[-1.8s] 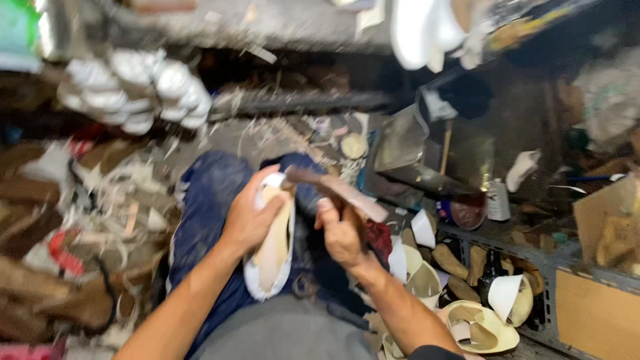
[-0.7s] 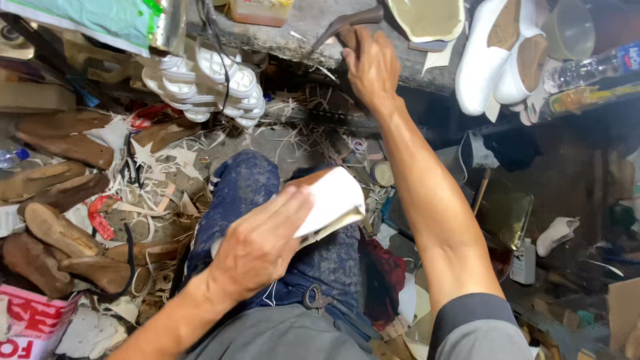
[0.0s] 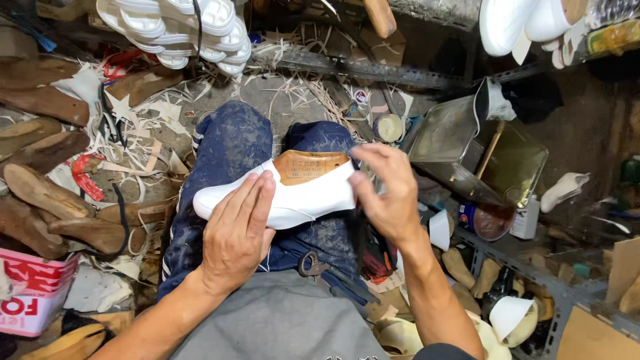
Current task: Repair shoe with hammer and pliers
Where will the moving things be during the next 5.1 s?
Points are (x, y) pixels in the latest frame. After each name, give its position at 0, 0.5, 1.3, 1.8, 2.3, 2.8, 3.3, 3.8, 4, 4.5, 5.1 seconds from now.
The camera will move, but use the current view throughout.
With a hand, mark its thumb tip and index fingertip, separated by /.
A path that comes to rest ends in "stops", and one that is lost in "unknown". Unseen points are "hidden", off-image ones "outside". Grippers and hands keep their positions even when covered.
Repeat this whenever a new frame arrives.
white shoe on wooden last: (278, 194) (279, 200) (279, 199) (289, 200) (302, 190) (307, 188) (308, 192) (306, 193) (298, 194) (287, 198) (286, 195)
cobbler's hammer with wooden handle: (379, 16) (379, 16) (379, 16) outside outside outside outside outside outside hidden hidden
small metal nail: hidden hidden hidden hidden hidden hidden hidden hidden hidden (355, 187) (309, 199)
left hand: (271, 209)/(272, 179) (309, 245)/(307, 202) (292, 206)/(285, 168) (296, 199)/(287, 168) (298, 199)/(289, 171) (298, 198)/(289, 171) (291, 204)/(289, 176) (298, 206)/(290, 175) (296, 203)/(289, 171) (300, 200)/(292, 174) (297, 195)/(293, 169)
right hand: (353, 173)/(353, 150) (315, 210)/(323, 199) (311, 199)/(316, 172) (359, 1)/outside outside outside outside outside outside (369, 190)/(361, 189) (315, 202)/(314, 204)

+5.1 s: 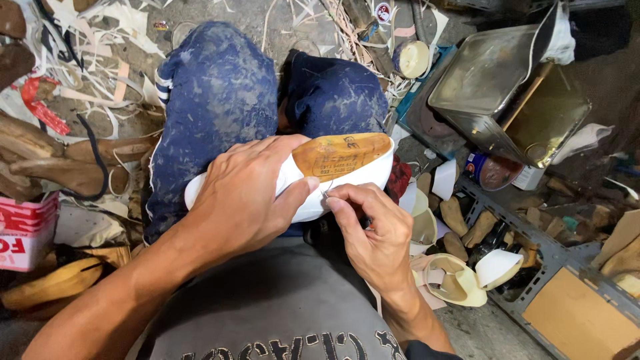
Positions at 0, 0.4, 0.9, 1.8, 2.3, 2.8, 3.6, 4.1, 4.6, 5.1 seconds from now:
white shoe on wooden last: (295, 180) (295, 181) (293, 182) (291, 183) (291, 175) (290, 168) (294, 169) (291, 170) (293, 150) (281, 127)
cobbler's hammer with wooden handle: hidden hidden hidden hidden hidden hidden (420, 220) (380, 208) outside outside
small metal nail: (327, 192) (320, 192) (318, 194) (315, 185) (313, 180) (312, 172) (313, 170) hidden hidden hidden
left hand: (310, 183)/(305, 143) (311, 184)/(309, 145) (310, 185)/(308, 148) (308, 188)/(309, 150) (300, 173)/(300, 139) (298, 164)/(296, 130) (296, 165)/(301, 132) (298, 162)/(299, 131) (268, 194)/(287, 142) (314, 159)/(320, 107)
right hand: (335, 198)/(332, 198) (331, 195)/(327, 198) (328, 198)/(327, 198) (321, 191)/(324, 199) outside/(423, 38) unknown

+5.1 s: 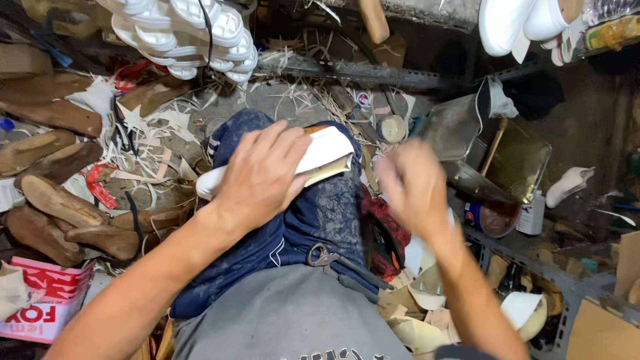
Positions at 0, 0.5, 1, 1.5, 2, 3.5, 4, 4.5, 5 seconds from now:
white shoe on wooden last: (282, 160) (293, 171) (279, 170) (285, 170) (291, 163) (298, 164) (288, 167) (303, 171) (303, 171)
dark metal pincer pliers: (340, 265) (379, 264) (321, 210) (324, 208) (324, 195) (340, 193) (333, 197) (358, 194) (357, 201)
left hand: (307, 182)/(305, 143) (298, 185)/(298, 148) (290, 183)/(293, 156) (285, 189)/(298, 159) (289, 175)/(296, 143) (308, 161)/(306, 126) (294, 177)/(307, 134) (307, 185)/(334, 146) (304, 190)/(330, 143)
right hand: (381, 163)/(380, 158) (387, 268)/(355, 260) (319, 229)/(311, 205) (323, 228)/(320, 208) (333, 222)/(324, 207) (337, 219)/(350, 179) (330, 216)/(344, 186) (363, 214)/(368, 190) (371, 224)/(365, 201)

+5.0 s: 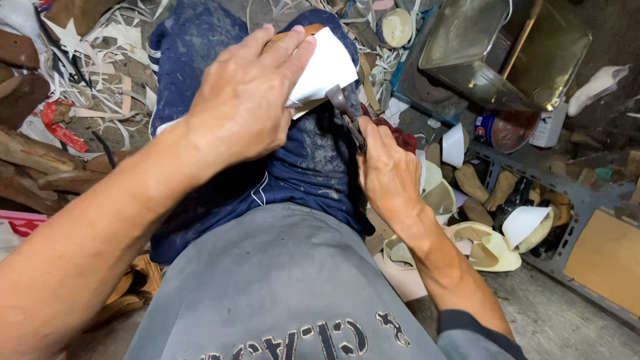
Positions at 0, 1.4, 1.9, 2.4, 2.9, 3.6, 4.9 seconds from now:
white shoe on wooden last: (275, 82) (265, 81) (264, 106) (262, 97) (248, 84) (241, 103) (258, 116)
dark metal pincer pliers: (350, 120) (315, 95) (407, 123) (384, 136) (296, 135) (305, 137) (312, 157)
left hand: (281, 109)/(307, 39) (285, 86)/(318, 2) (274, 105)/outside (256, 138)/(237, 43) (233, 128)/(221, 76) (231, 136)/(232, 95) (244, 143)/(239, 100)
right hand: (368, 147)/(359, 119) (333, 132)/(329, 78) (384, 135)/(379, 118) (366, 153)/(362, 144) (314, 156)/(303, 130) (336, 164)/(324, 130) (326, 179)/(317, 146)

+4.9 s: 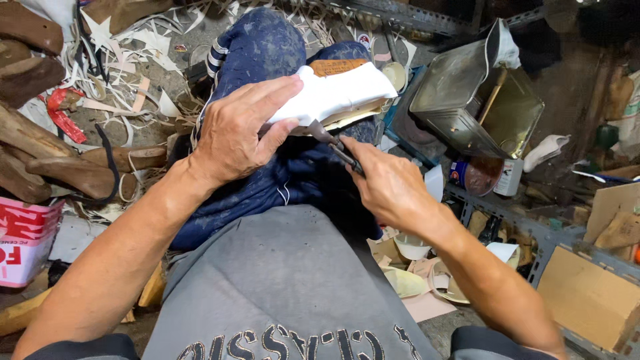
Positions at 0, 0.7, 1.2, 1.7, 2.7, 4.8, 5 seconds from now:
dark metal pincer pliers: (340, 150) (343, 134) (334, 148) (338, 157) (347, 137) (352, 189) (352, 189)
left hand: (295, 122)/(299, 84) (292, 108)/(297, 71) (303, 115)/(303, 76) (303, 112)/(306, 76) (308, 108)/(305, 71) (295, 102)/(281, 92) (297, 112)/(285, 96)
right hand: (351, 170)/(344, 142) (355, 146)/(353, 132) (349, 166)/(352, 153) (349, 174)/(343, 145) (357, 152)/(355, 152) unknown

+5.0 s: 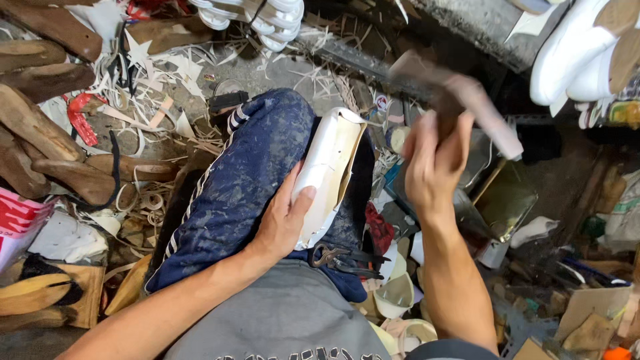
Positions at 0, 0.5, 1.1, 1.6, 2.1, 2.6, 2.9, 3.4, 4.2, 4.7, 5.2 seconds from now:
white shoe on wooden last: (326, 178) (327, 182) (331, 173) (333, 179) (332, 180) (331, 175) (333, 172) (332, 171) (301, 184) (308, 185) (306, 182)
cobbler's hammer with wooden handle: (452, 102) (376, 170) (385, 224) (357, 232) (351, 234) (372, 241) (372, 229) (362, 230) (410, 243) (349, 244) (373, 227)
left hand: (310, 189)/(301, 163) (313, 196)/(304, 164) (319, 196)/(305, 160) (318, 210)/(306, 163) (325, 212)/(310, 160) (328, 228)/(306, 157) (327, 222)/(307, 157) (326, 221)/(308, 157) (292, 216)/(296, 173) (305, 212)/(298, 178) (296, 211)/(302, 180)
right hand: (435, 110)/(418, 121) (361, 171)/(359, 169) (356, 217)/(361, 198) (339, 224)/(331, 213) (337, 231)/(335, 213) (349, 240)/(346, 233) (350, 227)/(352, 210) (345, 236)/(351, 220) (388, 247)/(387, 237) (321, 243)/(324, 228) (346, 228)/(357, 222)

